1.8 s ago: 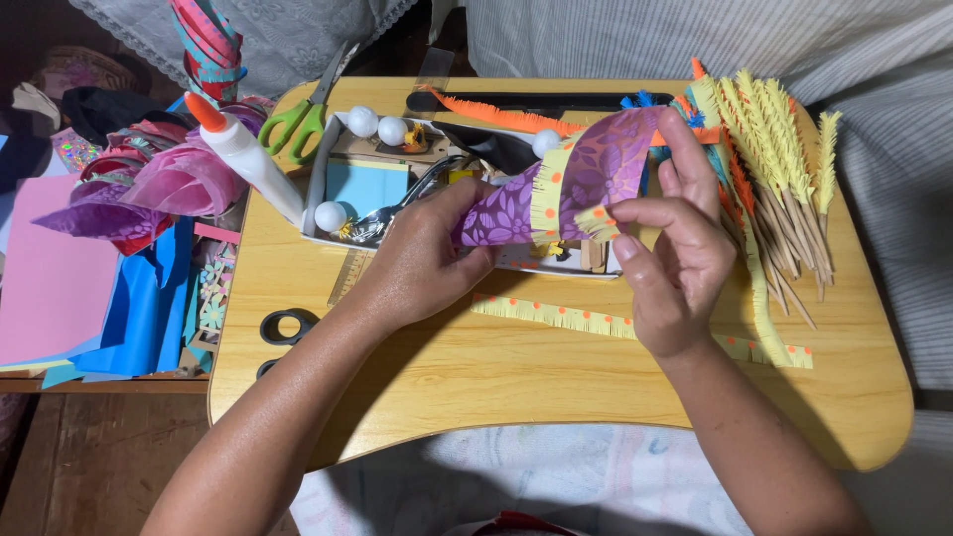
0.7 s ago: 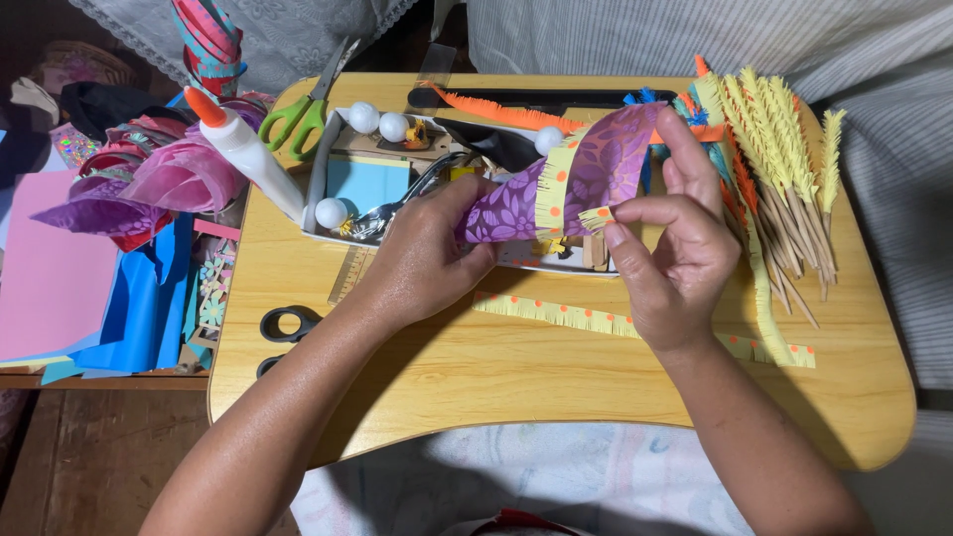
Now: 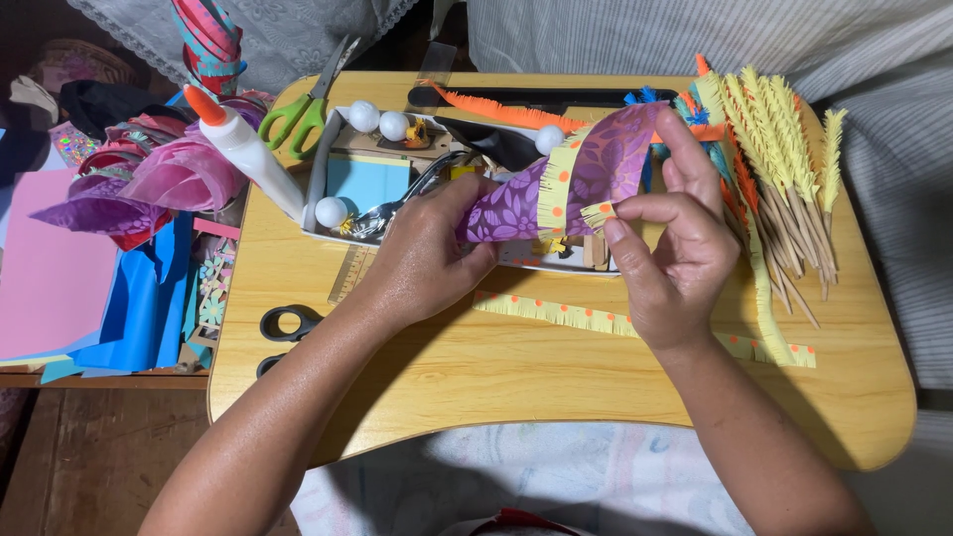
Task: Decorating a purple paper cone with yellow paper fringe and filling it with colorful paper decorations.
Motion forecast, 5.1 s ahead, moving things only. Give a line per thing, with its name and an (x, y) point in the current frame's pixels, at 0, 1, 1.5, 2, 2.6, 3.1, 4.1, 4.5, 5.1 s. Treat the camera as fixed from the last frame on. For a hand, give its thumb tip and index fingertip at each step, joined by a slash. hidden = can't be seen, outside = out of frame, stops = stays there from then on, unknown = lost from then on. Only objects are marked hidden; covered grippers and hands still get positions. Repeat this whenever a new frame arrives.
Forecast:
purple paper cone with yellow fringe: (558, 188) (563, 187) (560, 186) (560, 189) (560, 190) (560, 177) (694, 251) (615, 239) (622, 212)
black-handled scissors: (292, 333) (292, 333) (292, 333) (292, 333) (292, 333) (292, 333) (292, 333) (337, 333) (339, 338)
left hand: (486, 252)/(494, 209) (493, 253)/(500, 212) (486, 254)/(495, 213) (485, 253)/(494, 203) (487, 252)/(494, 204) (486, 251)/(498, 211) (352, 313)/(350, 290) (300, 368)/(303, 327) (298, 365)/(285, 354)
right hand: (605, 230)/(617, 227) (611, 212)/(650, 200) (656, 192)/(672, 202) (621, 221)/(614, 212) (619, 228)/(621, 226) (678, 195)/(659, 187) (590, 212)/(634, 180) (558, 192)/(589, 153) (630, 128)/(631, 131)

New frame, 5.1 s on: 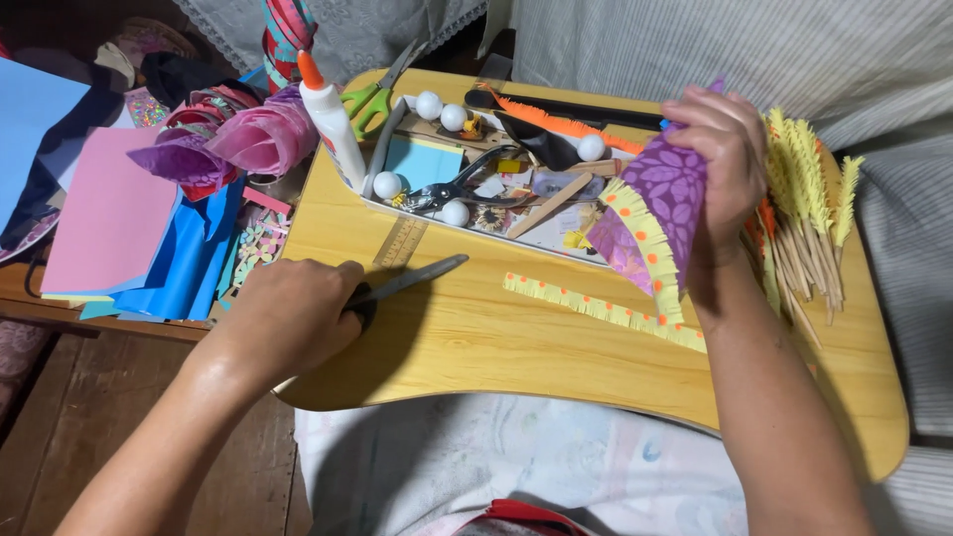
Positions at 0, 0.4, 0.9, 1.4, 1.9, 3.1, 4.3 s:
purple paper cone with yellow fringe: (660, 204) (681, 218) (697, 236) (689, 242) stops
black-handled scissors: (387, 289) (459, 304) (488, 313) (482, 305) (474, 305) (466, 305) (462, 304)
left hand: (345, 310)/(332, 300) (428, 347)/(433, 320) (455, 370)/(457, 331) (473, 360)/(457, 331) (466, 359)/(450, 337) (470, 353)/(452, 334) (468, 353)/(447, 342)
right hand: (677, 129)/(676, 135) (701, 129)/(716, 147) (708, 136)/(732, 168) (705, 143)/(721, 174) (700, 140)/(719, 172) (695, 146)/(713, 173) (691, 149)/(712, 177)

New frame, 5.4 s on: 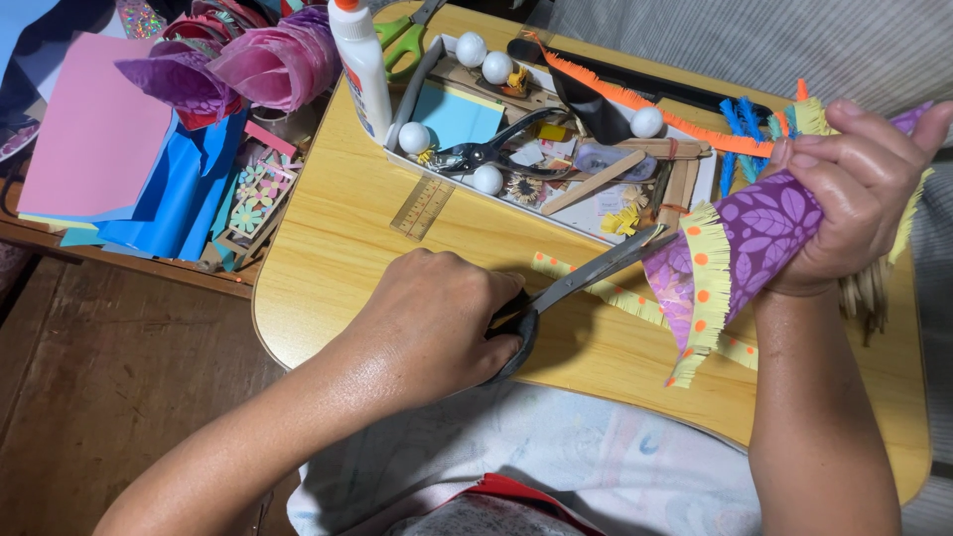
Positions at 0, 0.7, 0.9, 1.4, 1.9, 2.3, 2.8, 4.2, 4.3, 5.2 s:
purple paper cone with yellow fringe: (744, 238) (739, 238) (739, 236) (742, 233) (815, 194) (758, 69) (703, 112) (684, 105) (680, 101) (674, 105)
black-handled scissors: (539, 302) (536, 303) (535, 302) (535, 295) (456, 257) (452, 258) (440, 251) (425, 257) stops
small yellow fringe scrap: hidden (644, 234) (644, 234) (644, 234) hidden hidden hidden (379, 131) (375, 132) (350, 143)
left hand: (501, 335)/(485, 321) (496, 337)/(484, 328) (497, 336)/(482, 325) (494, 342)/(474, 323) (414, 302)/(401, 240) (403, 304)/(400, 245) (402, 286)/(395, 258) (401, 140)/(397, 136) (339, 153)/(352, 142) (321, 138)/(340, 127)
right hand: (787, 129)/(797, 168) (778, 127)/(793, 167) (774, 131)/(793, 167) (775, 130)/(791, 164) (856, 197)/(834, 147) (671, 230)/(648, 173) (658, 263)/(623, 219) (642, 248)/(627, 205) stops

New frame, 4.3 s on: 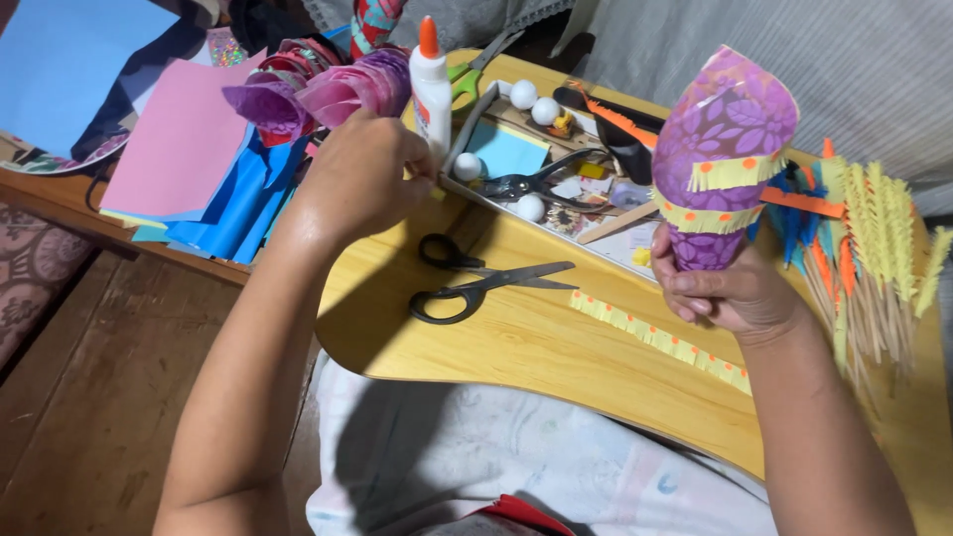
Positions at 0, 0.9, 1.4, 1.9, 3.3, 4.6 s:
purple paper cone with yellow fringe: (718, 167) (711, 170) (762, 162) (814, 174) (740, 132) (806, 191)
small yellow fringe scrap: (443, 169) (414, 175) (421, 193) stops
left hand: (412, 183)/(424, 175) (394, 170)/(410, 162) (641, 197)/(627, 210) (685, 249)/(669, 216) (689, 236)/(702, 225) (665, 244)/(692, 251)
right hand: (675, 287)/(663, 249) (670, 287)/(658, 249) (686, 259)/(682, 218) (713, 221)/(713, 209) (694, 216)/(733, 187) outside

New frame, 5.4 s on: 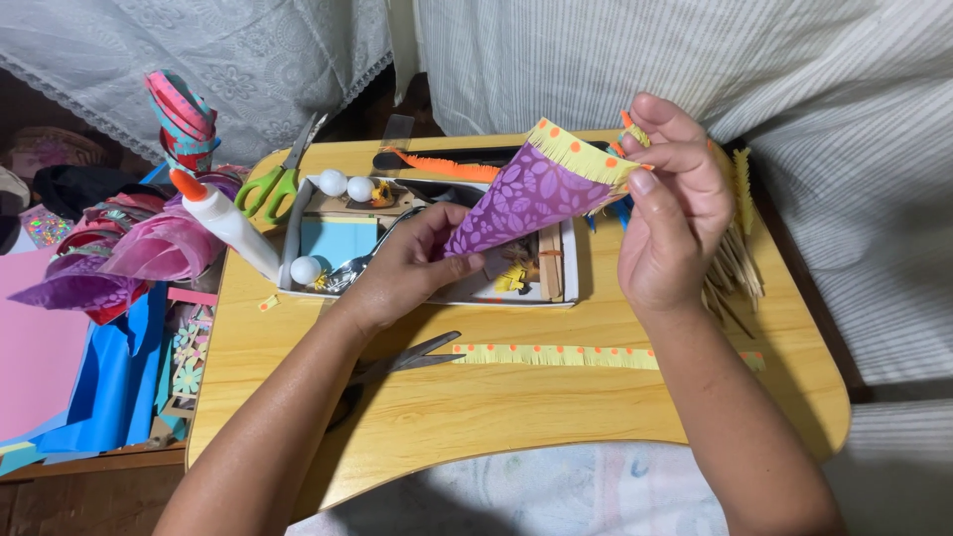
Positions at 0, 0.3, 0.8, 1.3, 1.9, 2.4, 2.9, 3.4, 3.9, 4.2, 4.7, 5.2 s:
purple paper cone with yellow fringe: (536, 191) (524, 188) (519, 189) (520, 188) (525, 183) (524, 187) (545, 178) (546, 177) (533, 181) (528, 192) (526, 195) (518, 210)
left hand: (478, 267)/(486, 232) (476, 259)/(480, 231) (475, 256)/(472, 228) (473, 256)/(471, 229) (473, 256)/(473, 234) (473, 257)/(473, 234) (482, 258)/(480, 252) (473, 247)/(477, 253) (471, 242)/(479, 240) (471, 243)/(476, 229) (468, 243)/(473, 230) (463, 238)/(470, 244)
right hand: (635, 176)/(635, 167) (622, 181)/(628, 168) (628, 186)/(629, 173) (629, 183)/(627, 174) (682, 144)/(662, 170) (631, 162)/(623, 161) (733, 186)/(624, 144) (606, 160)/(604, 184) (593, 161)/(578, 189) (608, 158)/(573, 185) (582, 171)/(576, 211) (558, 188)/(572, 170)

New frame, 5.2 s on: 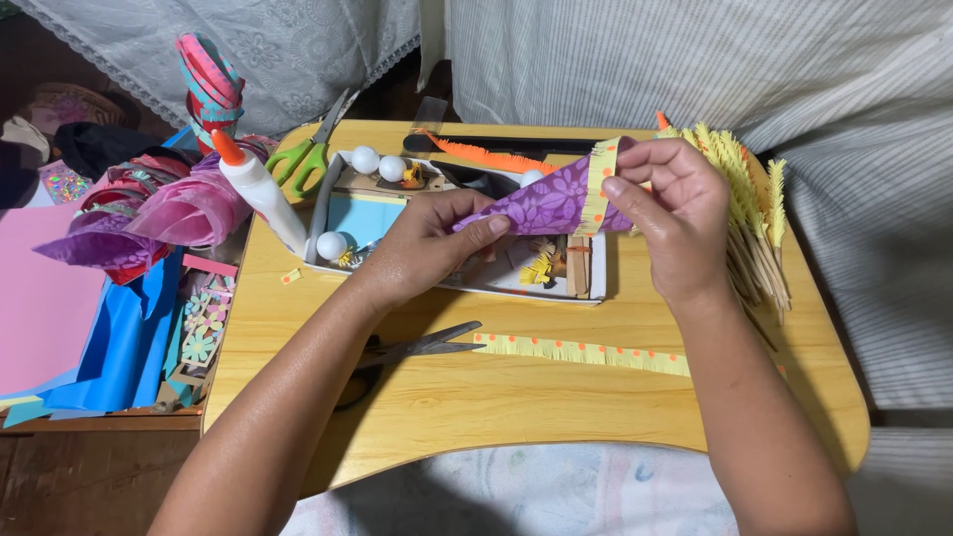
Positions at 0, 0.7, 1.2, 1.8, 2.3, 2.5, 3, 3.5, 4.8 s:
purple paper cone with yellow fringe: (560, 199) (556, 207) (565, 205) (555, 211) (541, 258) (547, 276) (545, 291) (546, 291) (551, 206)
left hand: (502, 223)/(506, 230) (498, 219)/(500, 210) (490, 216)/(493, 203) (482, 209)/(484, 200) (447, 220)/(459, 217) (452, 229)/(463, 224) (456, 238)/(466, 238) (459, 238)/(467, 240) (470, 202)/(474, 191)
right hand: (604, 180)/(619, 163) (599, 182)/(623, 137) (596, 209)/(618, 143) (598, 204)/(615, 141) (607, 244)/(611, 211) (601, 265)/(606, 222) (559, 264)/(573, 260) (556, 261)/(566, 257) (594, 215)/(615, 126)

